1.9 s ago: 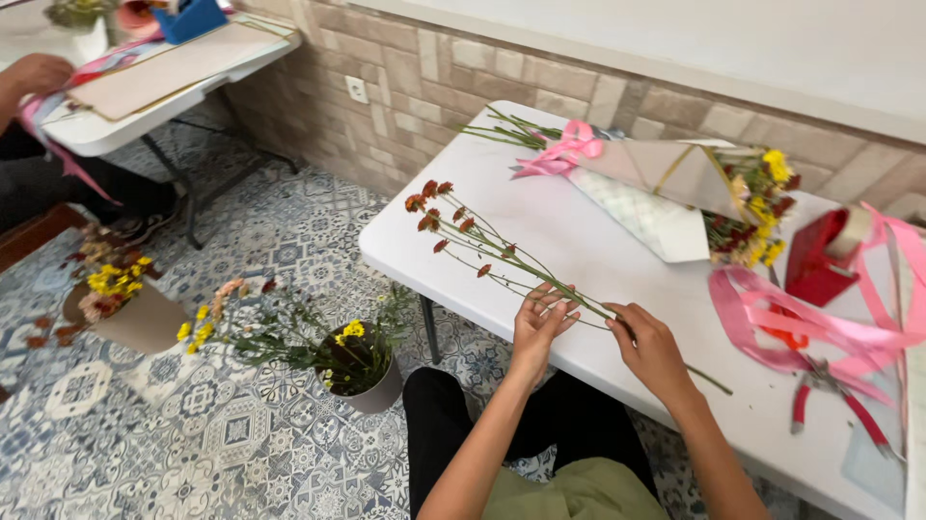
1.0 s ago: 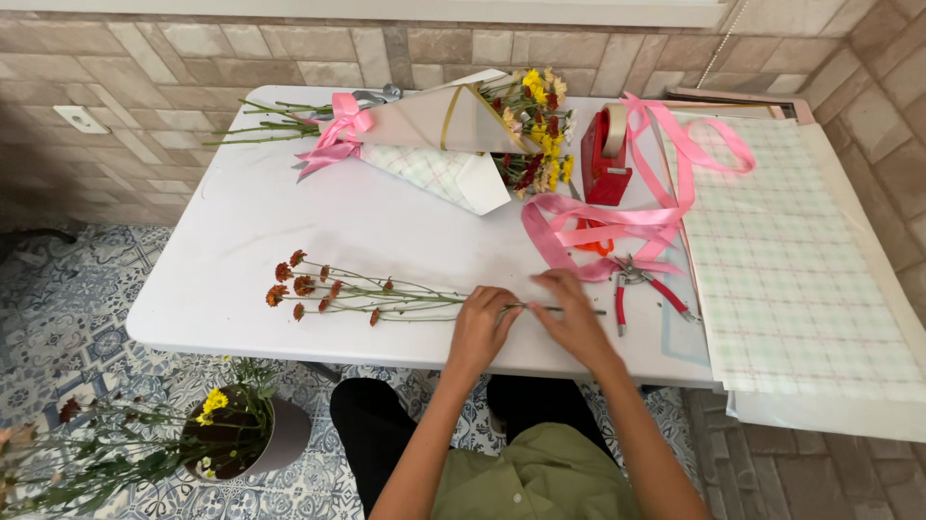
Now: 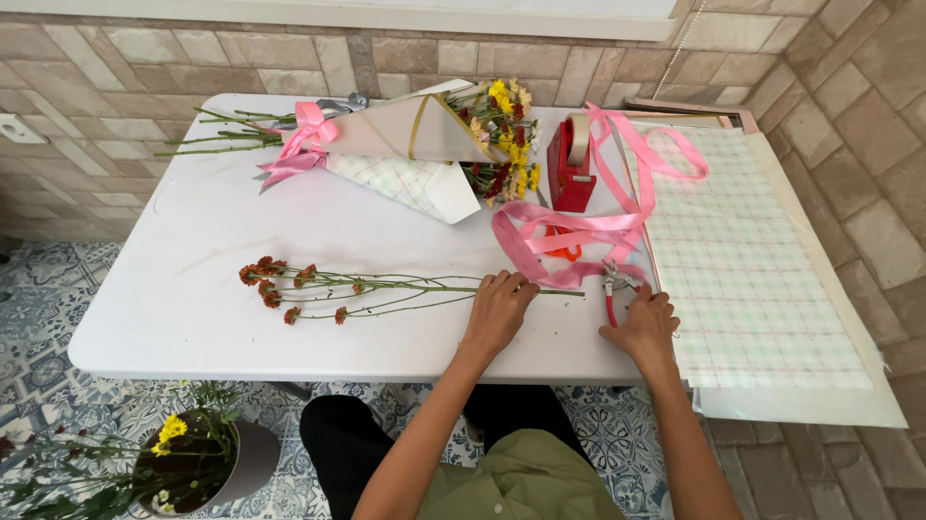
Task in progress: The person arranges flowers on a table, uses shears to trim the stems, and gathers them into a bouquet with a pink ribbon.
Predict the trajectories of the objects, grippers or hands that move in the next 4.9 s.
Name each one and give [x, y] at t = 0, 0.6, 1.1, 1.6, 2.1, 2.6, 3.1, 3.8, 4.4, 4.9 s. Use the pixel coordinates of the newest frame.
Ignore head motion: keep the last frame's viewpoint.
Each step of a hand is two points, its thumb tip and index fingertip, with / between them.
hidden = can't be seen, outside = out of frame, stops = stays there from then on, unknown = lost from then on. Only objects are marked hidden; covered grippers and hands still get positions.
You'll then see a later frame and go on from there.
rust-orange chrysanthemum stem: [394, 289] [392, 289] [390, 291] [391, 293] [391, 292] [392, 292] [393, 292] [401, 291] [406, 288] [397, 251]
red-handled pruning shears: [619, 289] [604, 325] [585, 330] [582, 331] [578, 333] [581, 333] [589, 336] [594, 295] [590, 329] [590, 329]
left hand: [533, 292]/[534, 293] [533, 281]/[535, 280] [533, 284]/[535, 282] [533, 286]/[534, 285] [524, 289]/[530, 292] [526, 292]/[530, 295] [535, 294]/[535, 296] [533, 299]/[534, 302] [527, 301]/[532, 304] [423, 294]/[419, 257]
right hand: [603, 333]/[644, 294] [594, 340]/[589, 316] [567, 350]/[570, 326] [565, 352]/[568, 329] [570, 353]/[564, 341] [572, 352]/[567, 339] [575, 356]/[575, 345] [576, 310]/[619, 287] [552, 310]/[539, 299] [537, 280]/[526, 275]

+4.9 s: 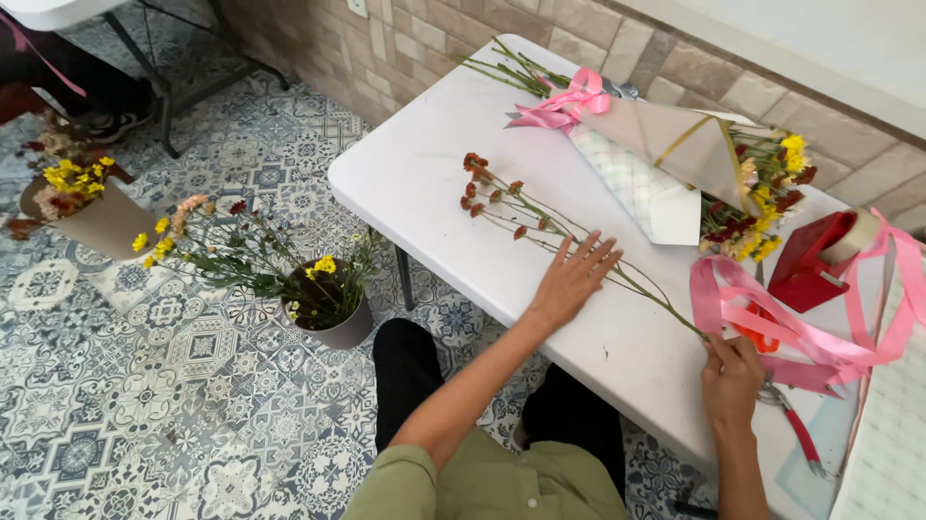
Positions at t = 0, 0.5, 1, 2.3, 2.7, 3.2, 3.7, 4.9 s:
rust-orange chrysanthemum stem: [572, 238] [582, 234] [599, 231] stops
dark red chrysanthemum stem: [272, 243] [272, 243] [272, 243] [284, 248] [279, 242] [225, 202] [401, 250] [612, 299]
left hand: [598, 284]/[622, 250] [592, 266]/[599, 230] [527, 260]/[535, 237] [314, 258]/[313, 272] [298, 251]/[287, 254] [289, 216]/[311, 234] [449, 259]/[462, 252] [593, 292]/[575, 312]
right hand: [715, 341]/[708, 329] [700, 326]/[693, 309] [660, 300]/[664, 283] [418, 347]/[415, 346] [398, 330]/[395, 331] [380, 305]/[383, 276] [565, 369]/[567, 351] [694, 371]/[690, 361]

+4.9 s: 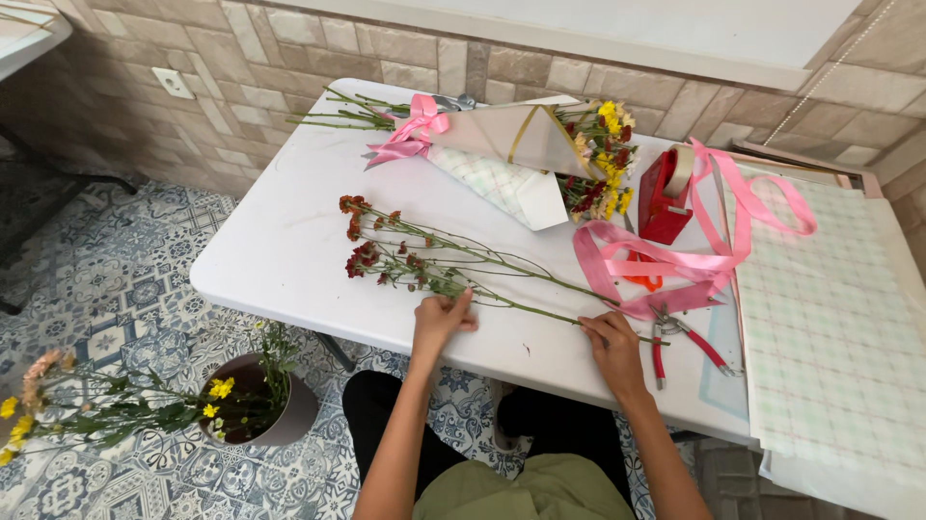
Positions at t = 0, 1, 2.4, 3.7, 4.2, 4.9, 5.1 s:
dark red chrysanthemum stem: [485, 295] [483, 304] [480, 299] [475, 302] [463, 238] stops
red-handled pruning shears: [673, 335] [681, 338] [676, 364] [699, 333] [684, 333] stops
left hand: [475, 292]/[470, 315] [558, 317]/[559, 321] [564, 308]/[568, 310] [556, 316]/[560, 323] [547, 263]/[550, 266] [535, 268]/[537, 274] [534, 267]/[537, 273]
right hand: [585, 325]/[579, 318] [649, 370]/[710, 333] [659, 375]/[661, 364] [671, 322]/[682, 303] [598, 284]/[588, 271] [572, 288]/[570, 276] [563, 280]/[562, 272]

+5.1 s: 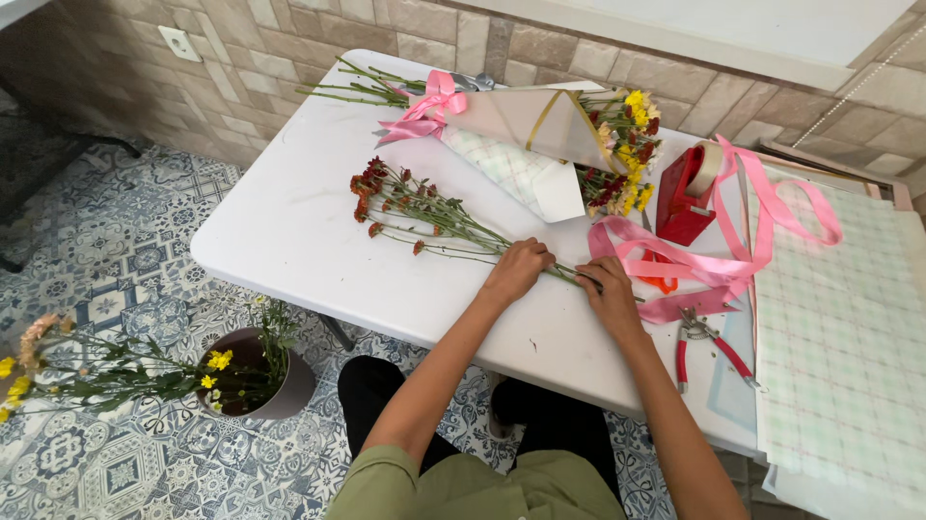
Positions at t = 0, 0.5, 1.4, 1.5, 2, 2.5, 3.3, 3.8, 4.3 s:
rust-orange chrysanthemum stem: [460, 238] [456, 233] [478, 234] stops
dark red chrysanthemum stem: [470, 228] [465, 212] [492, 213] stops
peach chrysanthemum stem: [123, 358] [123, 358] [123, 358] [123, 358] [121, 365] [130, 358] [183, 311] [186, 329] [105, 306]
left hand: [546, 260]/[549, 267] [540, 261]/[540, 252] [224, 377]/[232, 371] [213, 394]/[216, 388] [172, 360]/[154, 375] [175, 365]/[181, 365] [188, 339]/[188, 332] [203, 332]/[196, 332] [154, 303]/[167, 303]
right hand: [576, 276]/[575, 268] [569, 271]/[569, 268] [353, 311]/[345, 307] [283, 351]/[273, 349] [305, 396]/[301, 395] [265, 379]/[273, 385] [216, 348]/[221, 346] [239, 344]/[237, 345] [219, 334]/[213, 320]

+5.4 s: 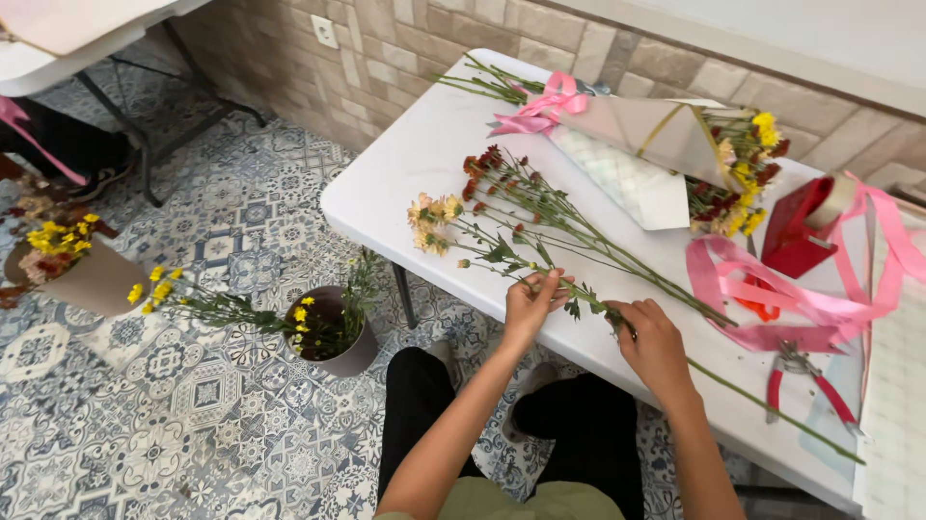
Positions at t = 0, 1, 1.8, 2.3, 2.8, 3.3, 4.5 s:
peach chrysanthemum stem: [596, 303] [607, 285] [606, 279] [606, 273] [607, 272] [604, 271] [586, 282]
red-handled pruning shears: [796, 376] [805, 372] outside [807, 454] [813, 445] [811, 443] [784, 366]
left hand: [557, 271]/[565, 274] [702, 356]/[702, 346] [692, 329]/[682, 331] [695, 323]/[686, 321] [692, 323]/[686, 321] [690, 324]/[683, 322] [670, 338]/[662, 339]
right hand: [620, 327]/[605, 308] [770, 399]/[839, 383] outside [784, 457]/[790, 445] [787, 445]/[797, 431] [784, 446]/[784, 434] [765, 379]/[793, 351]

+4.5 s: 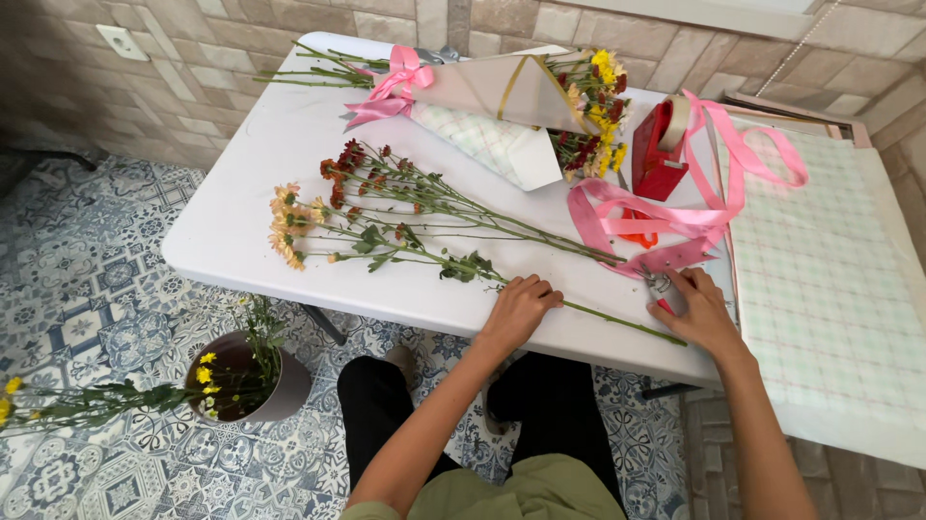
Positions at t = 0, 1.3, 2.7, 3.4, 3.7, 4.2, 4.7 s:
rust-orange chrysanthemum stem: [456, 214] [456, 214] [439, 226] stops
peach chrysanthemum stem: [470, 269] [534, 217] [520, 229] [524, 216] [538, 192] stops
left hand: [562, 299]/[556, 301] [600, 247]/[613, 248] [528, 238]/[529, 229] [446, 308]/[452, 302] [370, 351]/[376, 338] [266, 354]/[271, 349] [252, 370]/[237, 354]
right hand: [650, 309]/[667, 275] [657, 261]/[647, 253] [550, 241]/[546, 227] [534, 236]/[530, 228] [538, 226]/[532, 210] [331, 307]/[327, 307] [293, 350]/[293, 350]

